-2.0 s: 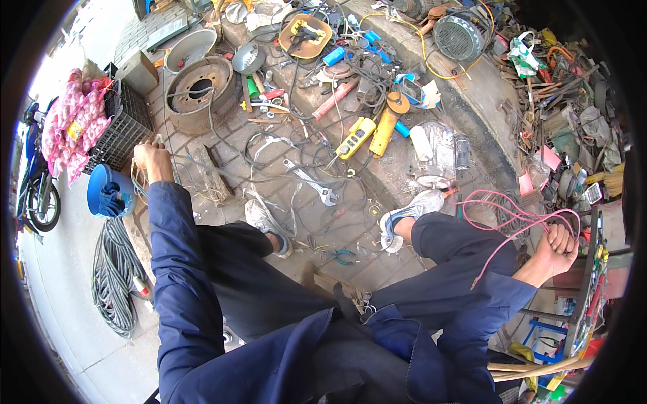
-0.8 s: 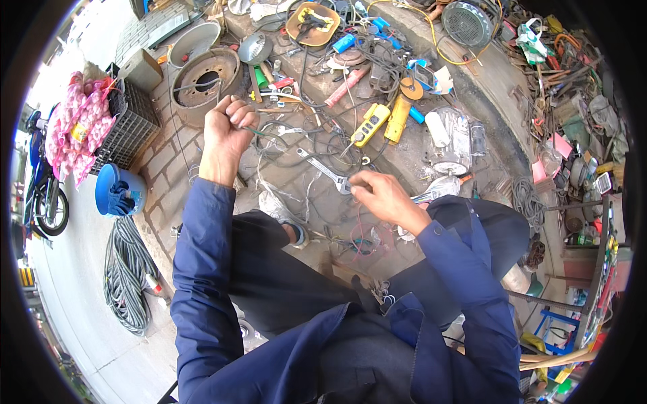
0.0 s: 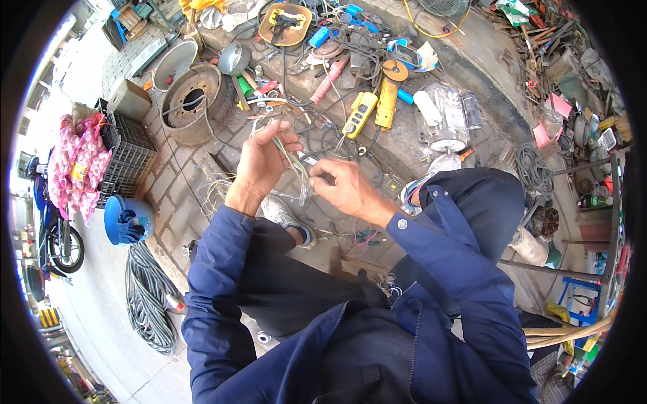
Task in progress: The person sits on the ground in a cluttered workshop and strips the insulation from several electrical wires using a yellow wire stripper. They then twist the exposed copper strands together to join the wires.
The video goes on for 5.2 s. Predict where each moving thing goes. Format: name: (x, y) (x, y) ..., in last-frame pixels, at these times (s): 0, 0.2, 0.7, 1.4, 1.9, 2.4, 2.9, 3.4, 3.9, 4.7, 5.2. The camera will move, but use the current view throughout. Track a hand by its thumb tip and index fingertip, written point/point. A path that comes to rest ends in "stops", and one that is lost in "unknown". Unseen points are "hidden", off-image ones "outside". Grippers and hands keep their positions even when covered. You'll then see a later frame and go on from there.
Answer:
blue wire: (293, 162) (309, 159) (321, 169) (324, 173) (351, 167) (353, 148) (336, 153) (400, 119) (448, 147) (496, 181) (229, 146)
green-yellow wire: (283, 149) (294, 140) (301, 145) (304, 148) (322, 159) (322, 156) (289, 172) (293, 157) hidden hidden (226, 153)
bundle of tan fiber strands: (217, 192) (222, 191) (225, 190) (226, 188) (232, 191) (236, 187) (229, 188) (265, 154) hidden hidden (195, 146)
left hand: (276, 122)/(290, 128) (311, 148)/(308, 140) (317, 166)/(315, 148) (318, 172)/(317, 152) (326, 189)/(328, 169) (321, 168)/(326, 160) (270, 132)/(271, 138) (253, 116)/(255, 127) (267, 139)/(269, 148) (177, 138)/(176, 144) (208, 116)/(210, 123)
right hand: (315, 180)/(317, 176) (322, 171)/(325, 168) (327, 173)/(326, 176) (329, 174)/(329, 182) (354, 156)/(358, 160) (354, 148)/(354, 156) (357, 146)/(374, 168) (449, 116)/(436, 138) (295, 215)/(298, 216) (590, 199)/(578, 230) (464, 137)/(448, 136)

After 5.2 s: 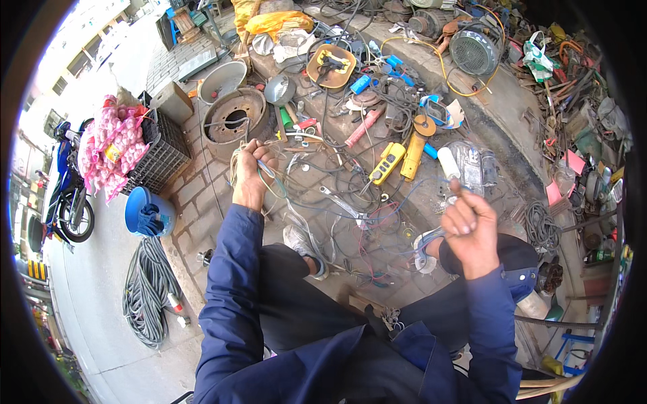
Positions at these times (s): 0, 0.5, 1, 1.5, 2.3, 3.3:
blue wire: (269, 172) (306, 209) (355, 170) (346, 192) (375, 281) (317, 76)
green-yellow wire: (265, 177) (294, 186) (336, 168) (320, 177) (267, 155) (305, 161)
bundle of tan fiber strands: (239, 164) (270, 177) (325, 177) (319, 175) (219, 179) (299, 168)
left hand: (255, 140)/(256, 146) (285, 150)/(291, 159) (340, 166)/(360, 178) (348, 172)/(359, 178) (223, 144)/(224, 148) (334, 164)/(348, 150)
right hand: (472, 193)/(459, 191) (311, 220)/(305, 215) (361, 169)/(357, 179) (347, 190)/(348, 196) (548, 244)/(542, 260) outside

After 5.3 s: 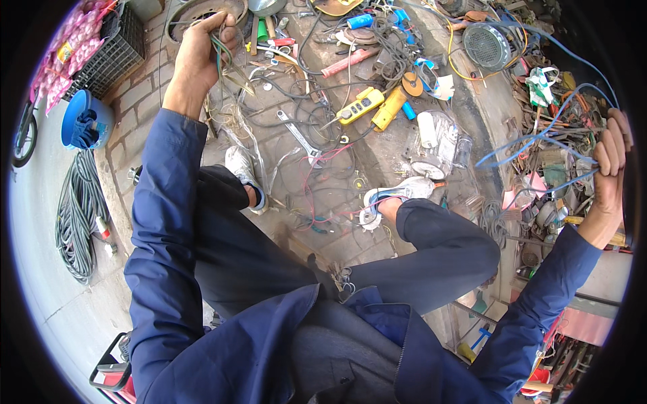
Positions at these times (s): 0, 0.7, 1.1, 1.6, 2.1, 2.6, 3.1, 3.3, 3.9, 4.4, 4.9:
green-yellow wire: (219, 50) (275, 71) (323, 104) (345, 181) (353, 149) (313, 135) hidden hidden hidden hidden hidden
bundle of tan fiber strands: (222, 76) (275, 67) (301, 101) (318, 153) (336, 133) (318, 118) (341, 108) hidden hidden hidden hidden
left hand: (224, 13)/(232, 22) (281, 34)/(298, 50) (341, 113)/(339, 127) (344, 200)/(337, 189) (334, 167)/(345, 158) (309, 107)/(325, 116) (317, 132)/(317, 134) (318, 132)/(313, 139) (315, 146)/(310, 149) (315, 116)/(321, 125) (281, 102)/(289, 107)

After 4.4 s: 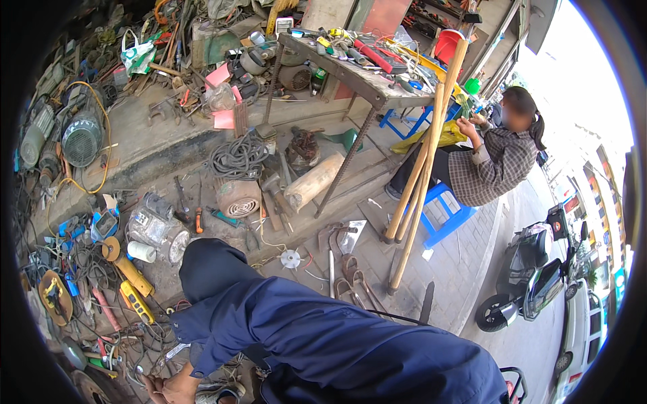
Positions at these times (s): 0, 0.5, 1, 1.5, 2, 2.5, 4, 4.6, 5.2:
green-yellow wire: hidden hidden (130, 324) (136, 380) (119, 348) (107, 325) (77, 200) (71, 335) (120, 280)
bundle of tan fiber strands: hidden hidden outside (175, 389) (173, 395) outside (164, 329) (151, 348) (161, 397)
left hand: (144, 380)/(150, 370) (144, 390)/(146, 384) outside (150, 391)/(142, 378) (140, 386)/(143, 385) (123, 389)/(124, 388) (151, 383)/(156, 385) (151, 362)/(141, 345) (139, 388)/(149, 394)
right hand: (156, 379)/(159, 373) (161, 397)/(164, 392) (74, 316)/(101, 327) (104, 372)/(119, 383) (104, 338)/(117, 342) (95, 304)/(107, 313) (70, 149)/(90, 165) (52, 314)/(75, 324) (153, 119)/(153, 125)

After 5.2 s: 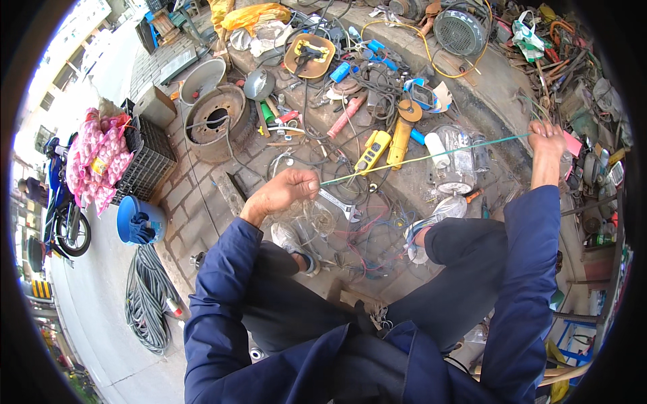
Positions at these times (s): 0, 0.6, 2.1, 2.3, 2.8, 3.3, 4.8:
green-yellow wire: (445, 153) (363, 188) hidden (344, 180) (460, 135) (495, 164) (466, 171)
bundle of tan fiber strands: (315, 214) (268, 217) hidden (295, 217) (287, 215) (181, 171) (154, 317)
left hand: (315, 185)/(309, 197) (319, 191)/(309, 203) (297, 170)/(288, 180) (309, 185)/(301, 195) (290, 179)/(283, 187) (123, 125)/(129, 143) (100, 290)/(111, 298)
right hand: (555, 127)/(555, 133) (392, 148)/(383, 163) (418, 126)/(419, 134) (336, 202)/(336, 208) (481, 113)/(477, 139) (520, 115)/(525, 146) (503, 130)/(510, 158)

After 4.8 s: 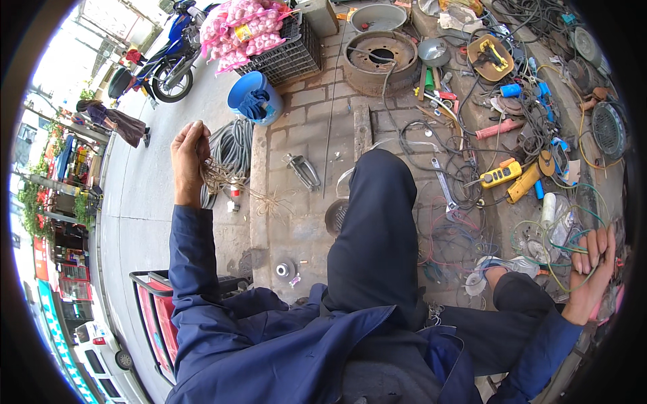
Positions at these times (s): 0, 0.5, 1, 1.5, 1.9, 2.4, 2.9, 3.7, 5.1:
green-yellow wire: (574, 237) (554, 225) (531, 213) (493, 176) (458, 169) (429, 147) (415, 142) (474, 176) (416, 110)
bundle of tan fiber strands: (222, 182) (290, 204) stops
left hand: (199, 123)/(206, 136) (360, 135)/(362, 135) (548, 176)/(547, 176) (458, 81)/(465, 81) (372, 51)/(382, 49) (393, 55)/(398, 53) (384, 54)/(392, 54) (474, 141)/(487, 148) (387, 58)/(388, 62)
right hand: (609, 227)/(602, 251) (574, 210)/(563, 230) (531, 203)/(514, 219) (505, 209)/(494, 213) (478, 210)/(472, 220) (472, 183)/(469, 182) (505, 191)/(506, 171) (483, 156)/(480, 126) (430, 251)/(432, 250)

